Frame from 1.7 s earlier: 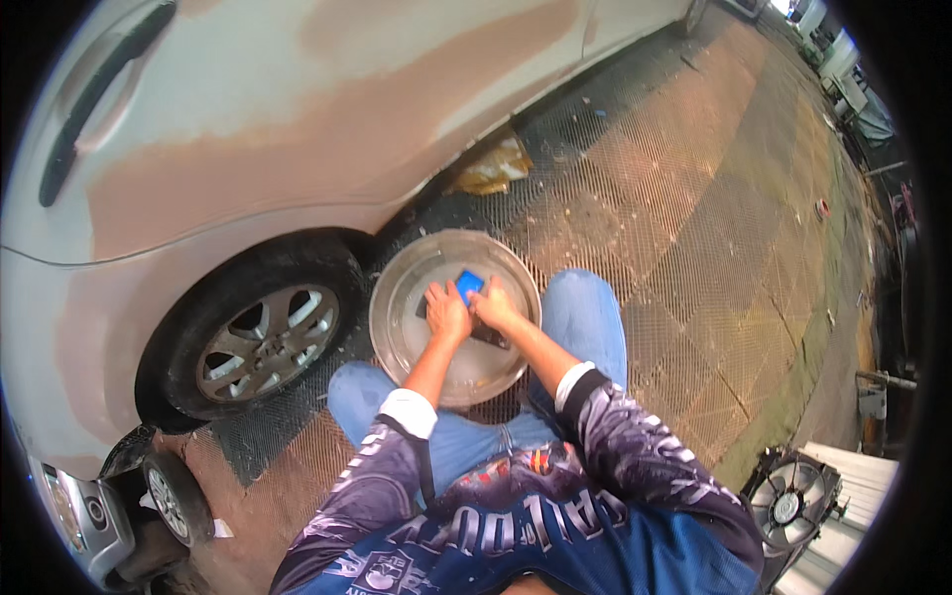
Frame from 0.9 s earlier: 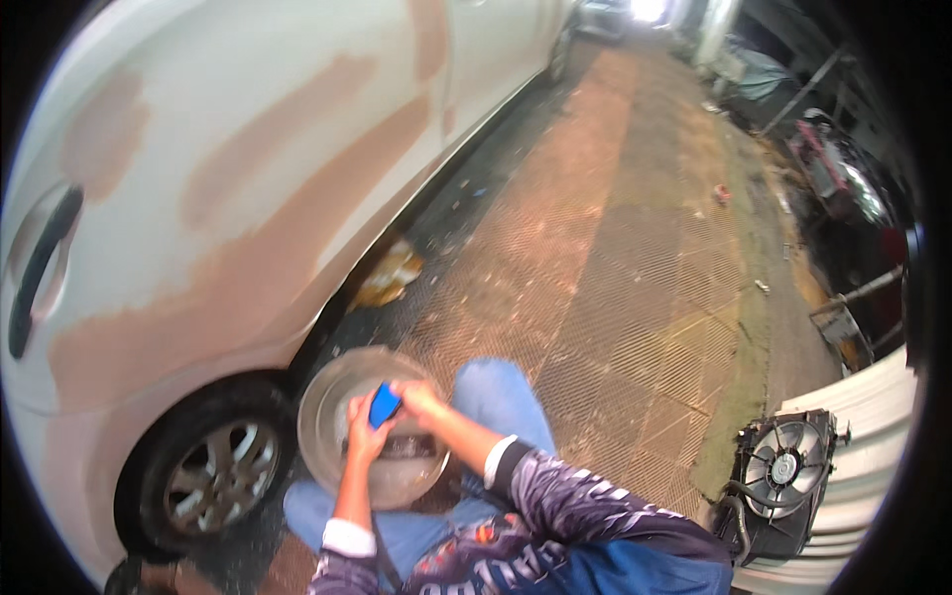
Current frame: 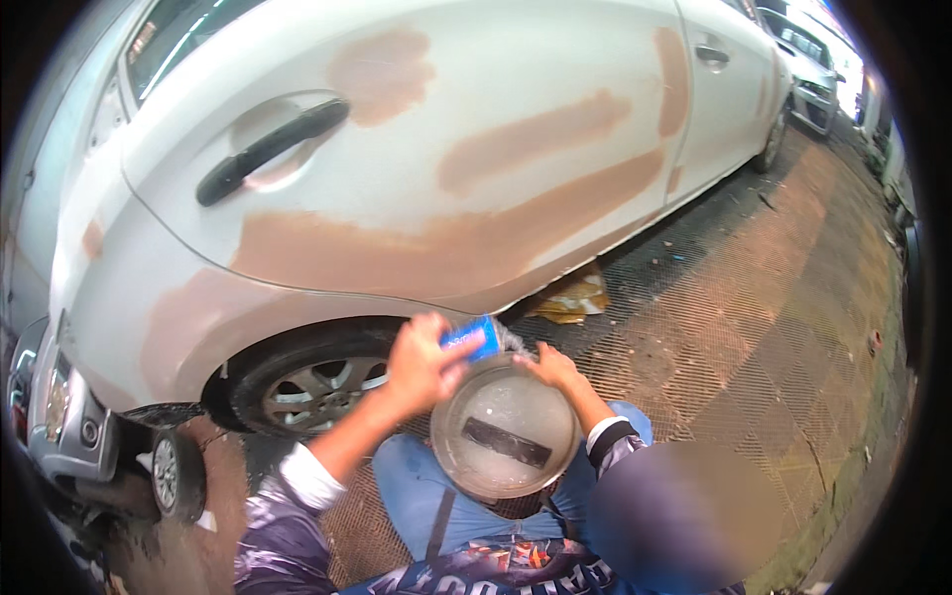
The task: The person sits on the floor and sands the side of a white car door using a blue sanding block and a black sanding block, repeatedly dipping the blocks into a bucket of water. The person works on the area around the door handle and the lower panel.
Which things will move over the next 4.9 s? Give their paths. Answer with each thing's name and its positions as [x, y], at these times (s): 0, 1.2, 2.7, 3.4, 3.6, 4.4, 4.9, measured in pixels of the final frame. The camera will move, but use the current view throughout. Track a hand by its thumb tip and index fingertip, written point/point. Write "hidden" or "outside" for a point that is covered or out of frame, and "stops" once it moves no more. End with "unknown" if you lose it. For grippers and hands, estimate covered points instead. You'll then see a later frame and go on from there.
blue sanding block: [467, 341] [318, 45] [365, 77] [362, 69] [367, 32] [362, 47] [344, 50]
left hand: [462, 366]/[482, 341] [312, 84]/[340, 53] [360, 99]/[398, 80] [366, 85]/[391, 68] [366, 56]/[387, 33] [363, 77]/[374, 59] [346, 74]/[368, 59]

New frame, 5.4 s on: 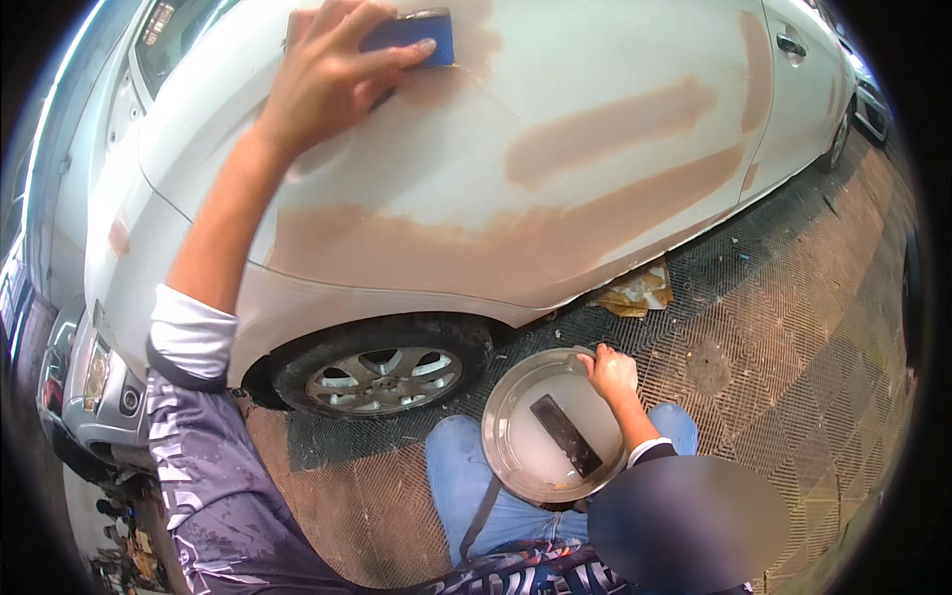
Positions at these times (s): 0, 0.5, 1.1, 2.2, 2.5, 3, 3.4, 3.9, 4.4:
blue sanding block: [393, 42] [358, 31] [407, 26] [580, 397] [578, 404] [547, 370] [499, 320] [464, 4] [545, 427]
left hand: [390, 81]/[421, 57] [374, 69]/[405, 44] [413, 55]/[448, 32] [577, 400]/[577, 387] [586, 410]/[583, 399] [583, 431]/[582, 420] [502, 350]/[515, 320] [466, 42]/[497, 6] [564, 424]/[557, 419]
right hand: [578, 358]/[601, 358] [580, 358]/[603, 359] [579, 356]/[602, 355] [536, 567]/[501, 520] [402, 549]/[389, 502] [483, 480]/[485, 466] [577, 361]/[602, 353] [584, 357]/[607, 356] [588, 362]/[592, 346]

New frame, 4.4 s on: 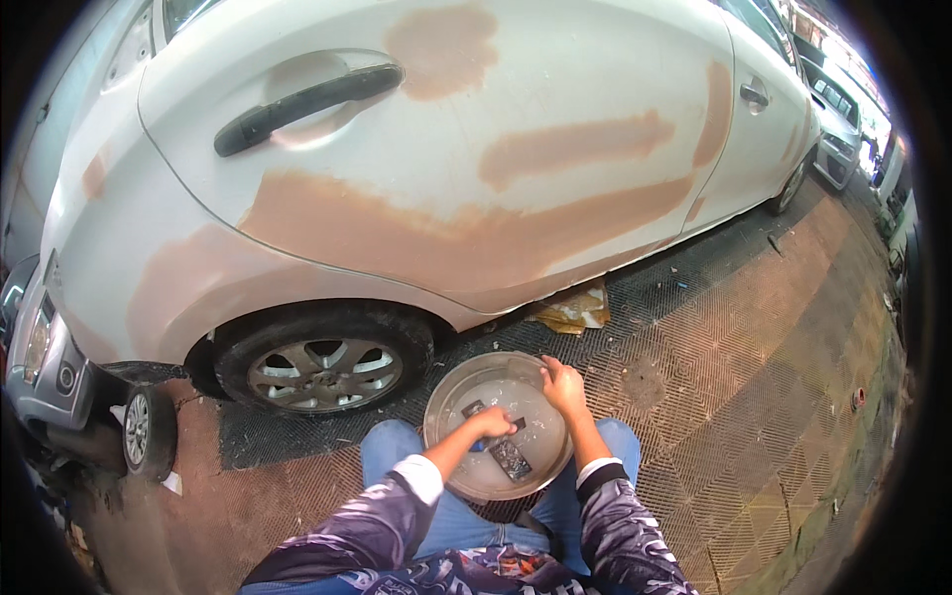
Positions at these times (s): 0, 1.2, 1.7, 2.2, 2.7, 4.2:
blue sanding block: [497, 433] [486, 106] [468, 53] [474, 63] [475, 81] [472, 57]
left hand: [516, 431]/[509, 426] [337, 105]/[329, 63] [360, 116]/[340, 84] [364, 107]/[344, 80] [353, 102]/[338, 81] [358, 99]/[346, 80]
right hand: [543, 371]/[547, 356] [486, 134]/[460, 81] [480, 77]/[435, 63] [482, 87]/[439, 68] [480, 100]/[439, 89] [480, 90]/[442, 71]

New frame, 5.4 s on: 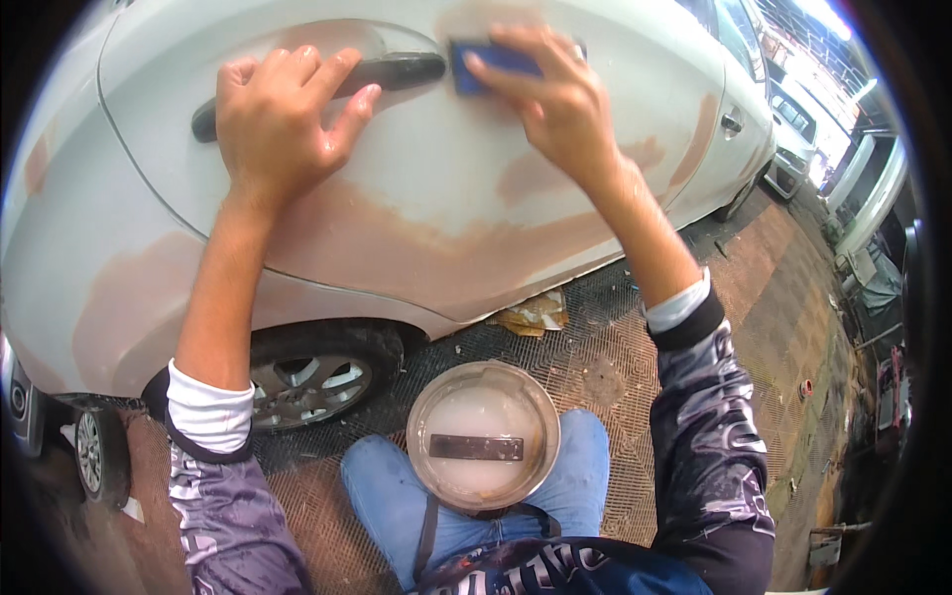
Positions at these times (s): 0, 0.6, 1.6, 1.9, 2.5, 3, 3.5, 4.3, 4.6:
blue sanding block: [509, 65] [521, 77] [496, 98] [495, 88] [482, 82] [501, 97] [517, 98] [506, 45] [492, 45]
right hand: [510, 80]/[473, 61] [526, 94]/[489, 73] [494, 121]/[463, 98] [487, 106]/[460, 83] [492, 94]/[468, 55] [501, 109]/[468, 88] [519, 115]/[484, 97] [507, 64]/[472, 41] [495, 63]/[455, 42]

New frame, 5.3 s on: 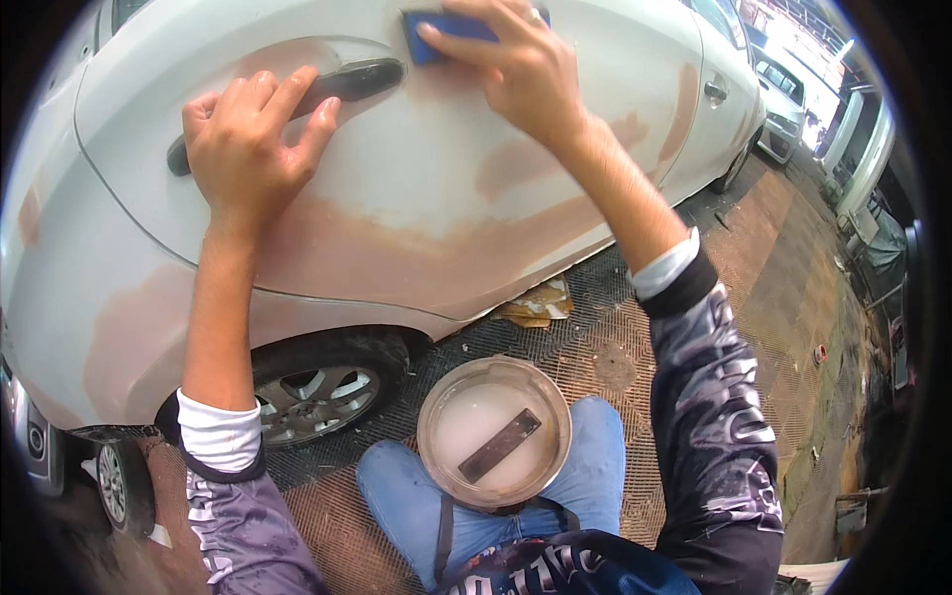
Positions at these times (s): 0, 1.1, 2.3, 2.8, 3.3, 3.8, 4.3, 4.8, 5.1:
blue sanding block: [466, 36] [515, 100] [504, 152] [508, 432] [495, 429] [502, 422] [489, 434] [521, 410] [481, 309]
left hand: [325, 102]/[314, 79] [334, 97]/[320, 77] [326, 97]/[314, 73] [465, 444]/[464, 446] [447, 120]/[439, 126] [486, 242]/[511, 166] [481, 431]/[478, 421] [499, 427]/[510, 390] [488, 365]/[453, 280]
right hand: [478, 63]/[432, 46] [525, 108]/[481, 100] [505, 172]/[476, 152] [488, 416]/[497, 407] [477, 415]/[483, 400] [493, 403]/[512, 393] [490, 408]/[501, 411] [507, 392]/[499, 413] [589, 298]/[560, 314]

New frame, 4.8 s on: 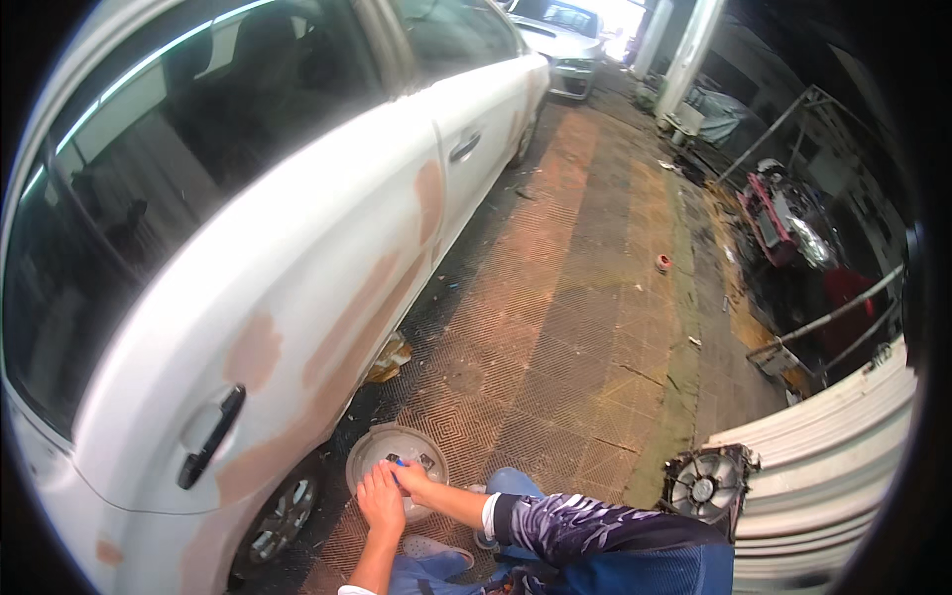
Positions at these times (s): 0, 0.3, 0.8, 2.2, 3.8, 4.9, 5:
blue sanding block: [397, 464] [341, 473] [328, 396] [353, 340] [251, 333] [248, 338] [249, 364]
left hand: [389, 483]/[382, 462] [355, 496]/[323, 463] [296, 407]/[328, 368] [376, 332]/[325, 335] [232, 343]/[231, 370] [228, 355]/[232, 380] [225, 388]/[232, 410]
right hand: [385, 456]/[389, 466] [380, 446]/[374, 452] [404, 384]/[368, 340] [327, 306]/[346, 334] [177, 327]/[145, 348] stops

